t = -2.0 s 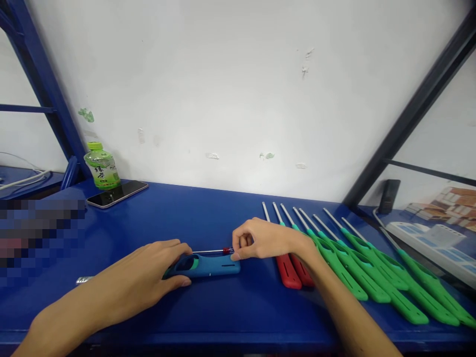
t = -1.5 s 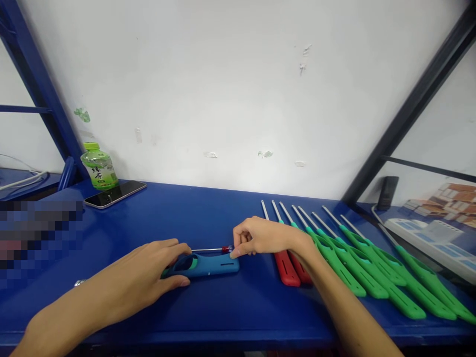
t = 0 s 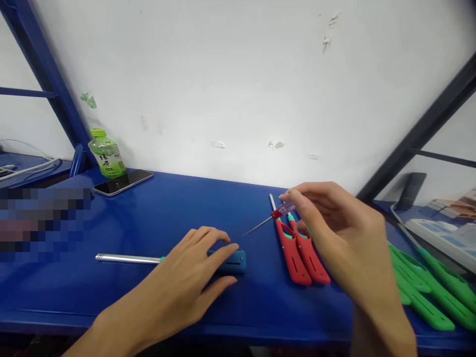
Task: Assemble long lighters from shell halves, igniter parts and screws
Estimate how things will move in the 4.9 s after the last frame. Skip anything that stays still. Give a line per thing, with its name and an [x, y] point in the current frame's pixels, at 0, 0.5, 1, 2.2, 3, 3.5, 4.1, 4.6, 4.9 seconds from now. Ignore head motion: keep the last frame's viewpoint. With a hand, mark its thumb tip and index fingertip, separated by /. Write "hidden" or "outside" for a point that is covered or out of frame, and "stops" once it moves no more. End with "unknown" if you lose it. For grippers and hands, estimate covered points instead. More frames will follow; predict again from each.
small screwdriver with purple and red handle: [275, 214] [266, 228] [259, 230] [257, 231] [254, 235] [252, 230] [251, 238] [255, 239] [256, 236]
left hand: [227, 273]/[239, 252] [231, 265]/[242, 260] [232, 263]/[241, 260] [236, 267]/[241, 261] [234, 264]/[242, 259] [235, 264]/[241, 259] [233, 263]/[242, 259] [234, 268]/[240, 262] [232, 266]/[238, 265]
right hand: [290, 196]/[286, 198] [269, 212]/[266, 212] [262, 213]/[257, 214] [261, 213]/[255, 214] [240, 220]/[244, 219] [250, 218]/[239, 207] [243, 234]/[230, 229] [246, 226]/[244, 232] [239, 224]/[250, 229]

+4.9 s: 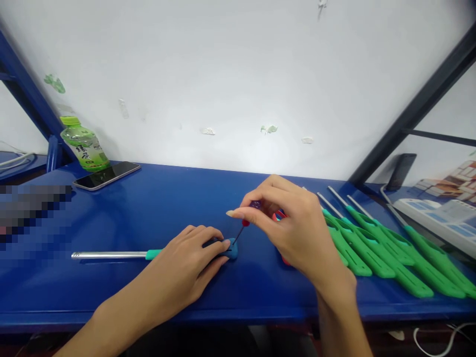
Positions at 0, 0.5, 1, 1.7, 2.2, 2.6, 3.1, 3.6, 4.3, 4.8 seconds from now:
small screwdriver with purple and red handle: [245, 222] [237, 224] [236, 221] [240, 221] [239, 224] [239, 218] [241, 223] [236, 228] [236, 225] [238, 219]
right hand: [228, 211]/[240, 216] [232, 209]/[213, 204] [237, 207]/[214, 198] [228, 215]/[226, 205] [241, 213]/[221, 203] [240, 205]/[224, 188] [249, 211]/[221, 200] [240, 214]/[225, 211] [242, 210]/[224, 207] [238, 205]/[223, 197]

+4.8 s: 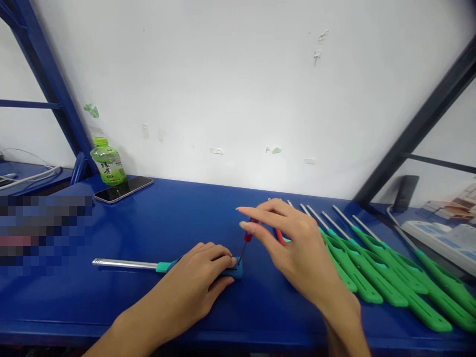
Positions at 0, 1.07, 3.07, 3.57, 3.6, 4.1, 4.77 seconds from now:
blue long lighter: [193, 269] [261, 252] hidden [267, 245] stops
small screwdriver with purple and red handle: [248, 237] [250, 218] [191, 232] [191, 232] [191, 232] [185, 236] [268, 231]
left hand: [229, 276]/[239, 269] [222, 246]/[231, 222] unknown
right hand: [248, 224]/[235, 216] [255, 226]/[246, 219] [366, 248]/[367, 243] [360, 235]/[363, 226] [354, 234]/[356, 224] [264, 239]/[267, 219] [266, 236]/[251, 225]

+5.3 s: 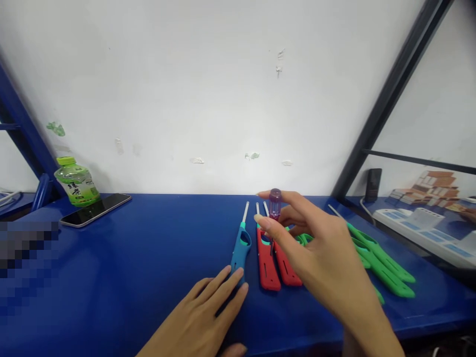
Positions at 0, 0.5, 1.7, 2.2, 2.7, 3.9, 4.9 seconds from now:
blue long lighter: [241, 248] hidden [183, 287] [183, 288] [183, 288] [183, 288] [188, 287]
small screwdriver with purple and red handle: [274, 213] [266, 220] [232, 237] [228, 239] [230, 236] [228, 241] [225, 237]
right hand: [259, 216]/[257, 203] [257, 220]/[251, 201] [233, 237]/[225, 226] [232, 240]/[218, 230] [232, 235]/[219, 224] [220, 235]/[212, 235] [226, 230]/[219, 230]

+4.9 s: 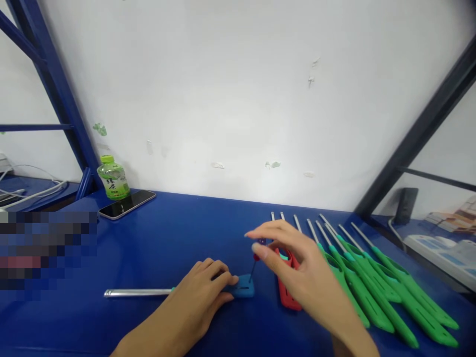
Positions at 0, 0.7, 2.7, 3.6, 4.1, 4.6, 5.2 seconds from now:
small screwdriver with purple and red handle: [257, 256] [259, 253] hidden [263, 267] stops
left hand: [227, 294]/[239, 288] [227, 289]/[239, 285] [216, 295]/[237, 280] stops
right hand: [253, 246]/[245, 244] [258, 237]/[247, 236] [259, 247]/[251, 245] [261, 261]/[259, 241] [265, 267]/[259, 244] [264, 269]/[261, 247] [267, 270]/[262, 252]

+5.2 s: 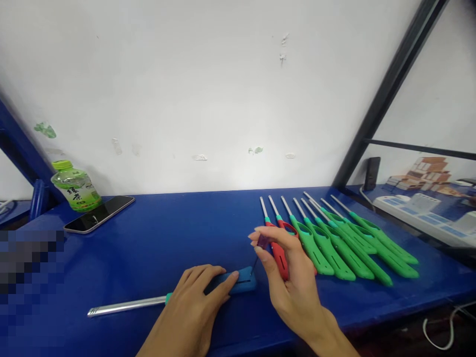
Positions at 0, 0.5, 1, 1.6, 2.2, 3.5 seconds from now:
small screwdriver with purple and red handle: [260, 248] [260, 246] [260, 249] [260, 242] [261, 260] [257, 263]
right hand: [263, 250]/[257, 232] [261, 253]/[256, 224] [257, 252]/[256, 223] [261, 249]/[259, 216] [255, 262]/[252, 245] [252, 262]/[249, 271]

